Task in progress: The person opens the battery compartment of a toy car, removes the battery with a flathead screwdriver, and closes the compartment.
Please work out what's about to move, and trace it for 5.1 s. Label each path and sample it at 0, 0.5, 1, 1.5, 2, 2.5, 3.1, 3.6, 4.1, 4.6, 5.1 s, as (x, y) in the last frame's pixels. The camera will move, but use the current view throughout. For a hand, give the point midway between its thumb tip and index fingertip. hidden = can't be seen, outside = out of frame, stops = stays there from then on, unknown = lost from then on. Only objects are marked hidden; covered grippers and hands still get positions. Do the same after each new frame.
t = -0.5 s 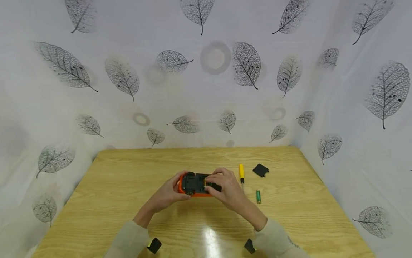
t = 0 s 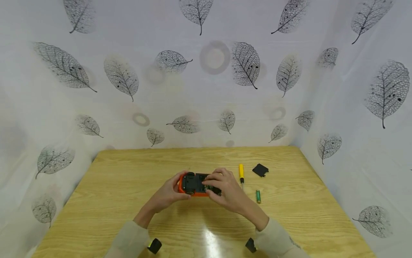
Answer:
gold battery: (207, 186) (208, 184) (210, 183) (211, 181) (238, 169) (261, 175) (270, 186) (269, 195) (268, 197) stops
green battery: hidden hidden (213, 191) (214, 192) (210, 187) (207, 185) stops
right hand: (204, 188) (204, 185) (207, 179) (209, 178) (237, 162) (261, 169) (270, 179) (268, 189) (266, 191) stops

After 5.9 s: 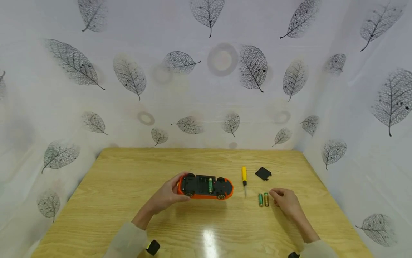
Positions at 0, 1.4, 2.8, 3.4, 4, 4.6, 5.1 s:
right hand: (271, 192) (263, 179) (228, 177) (217, 179) (213, 183) stops

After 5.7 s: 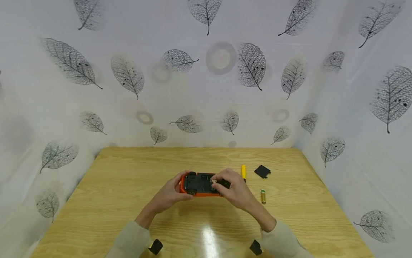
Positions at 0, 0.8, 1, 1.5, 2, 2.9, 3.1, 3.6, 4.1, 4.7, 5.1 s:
green battery: (214, 183) (238, 174) (246, 177) (269, 179) (282, 184) (278, 196) (277, 198) (274, 199) (273, 199) stops
right hand: (211, 184) (238, 172) (247, 172) (269, 175) (283, 178) (277, 189) (275, 191) (272, 193) stops

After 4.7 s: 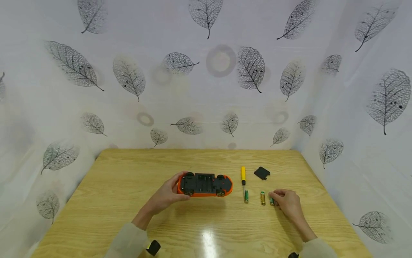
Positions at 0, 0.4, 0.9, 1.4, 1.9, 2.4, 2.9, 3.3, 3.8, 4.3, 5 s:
right hand: (271, 195) (272, 194) (272, 192) (278, 183) (274, 175) (269, 174) (266, 174) (264, 175) (263, 175) (266, 173) (263, 168)

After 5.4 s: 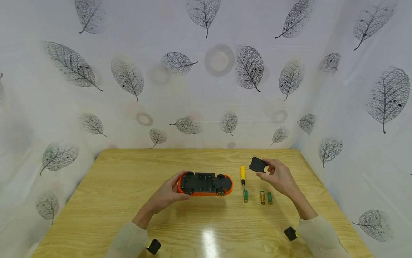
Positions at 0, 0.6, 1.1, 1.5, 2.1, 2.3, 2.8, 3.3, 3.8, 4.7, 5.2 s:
black battery cover: (257, 165) (253, 168) (242, 171) (232, 172) (219, 178) (215, 180) (209, 182) (208, 183) (207, 183) stops
right hand: (260, 167) (255, 170) (243, 174) (234, 174) (221, 178) (216, 181) (212, 183) (210, 184) (209, 185) (209, 186) (211, 183)

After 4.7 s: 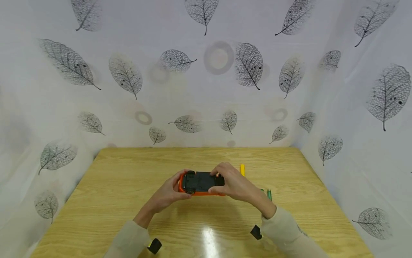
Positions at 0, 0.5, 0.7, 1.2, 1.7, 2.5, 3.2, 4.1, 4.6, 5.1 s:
right hand: (209, 185) (211, 182) (212, 181) (211, 180) (211, 181) (212, 182) (221, 175) (226, 181) (225, 183) (223, 183)

